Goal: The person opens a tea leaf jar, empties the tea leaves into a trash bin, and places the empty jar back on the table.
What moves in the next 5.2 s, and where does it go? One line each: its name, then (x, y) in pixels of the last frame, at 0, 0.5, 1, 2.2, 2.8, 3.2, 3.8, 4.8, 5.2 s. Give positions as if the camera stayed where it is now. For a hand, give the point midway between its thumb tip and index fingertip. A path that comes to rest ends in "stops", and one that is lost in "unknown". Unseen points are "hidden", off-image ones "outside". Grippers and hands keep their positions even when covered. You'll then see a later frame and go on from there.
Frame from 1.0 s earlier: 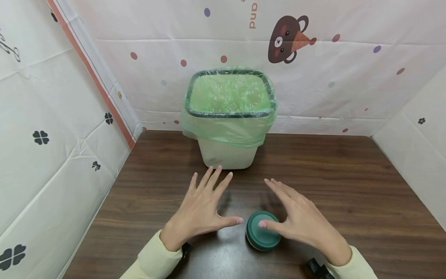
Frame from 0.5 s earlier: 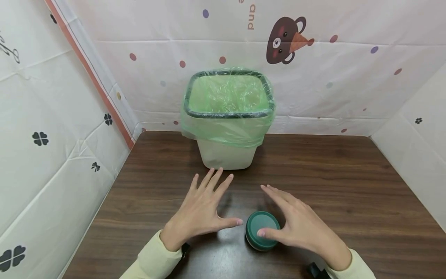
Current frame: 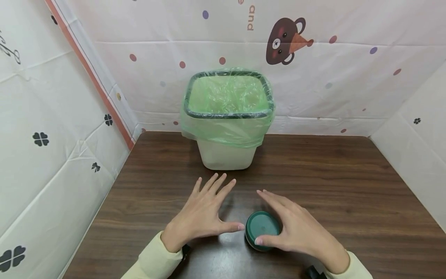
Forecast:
green jar lid: (263, 229) (263, 229) (263, 229) (261, 221) (263, 215) (262, 214) (261, 213) (259, 210) (259, 209)
glass tea leaf jar: (261, 234) (261, 234) (261, 234) (254, 224) (250, 221) (247, 221) (242, 221) (245, 220) (246, 218)
right hand: (260, 217) (257, 221) (254, 227) (255, 223) (257, 215) (256, 213) (255, 212) (254, 210) (254, 209)

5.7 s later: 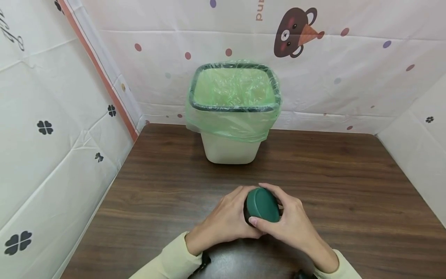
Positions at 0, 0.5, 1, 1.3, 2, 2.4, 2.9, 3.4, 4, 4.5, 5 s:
left hand: (264, 212) (264, 211) (262, 207) (262, 207) (265, 217) (266, 219) (265, 222) (263, 218) (262, 213) (263, 211) (261, 209)
right hand: (258, 203) (256, 198) (255, 196) (257, 193) (257, 205) (258, 207) (258, 210) (255, 207) (258, 201) (261, 198) (257, 201)

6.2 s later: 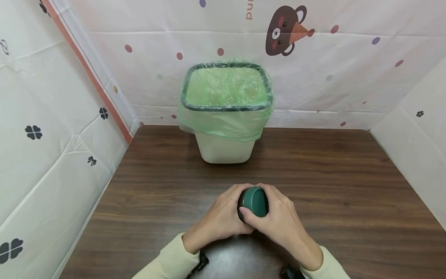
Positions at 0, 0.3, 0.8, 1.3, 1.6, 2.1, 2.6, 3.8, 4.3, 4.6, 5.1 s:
right hand: (251, 200) (249, 202) (249, 210) (250, 208) (249, 208) (250, 205) (256, 198) (251, 203) (251, 203) (251, 204) (252, 207)

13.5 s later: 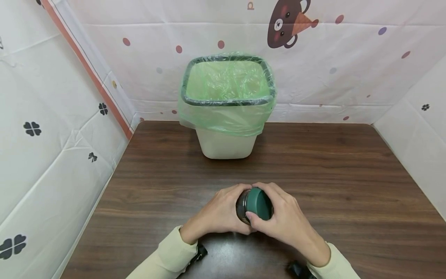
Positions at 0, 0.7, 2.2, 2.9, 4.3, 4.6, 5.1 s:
right hand: (253, 202) (252, 205) (254, 200) (257, 194) (256, 198) stops

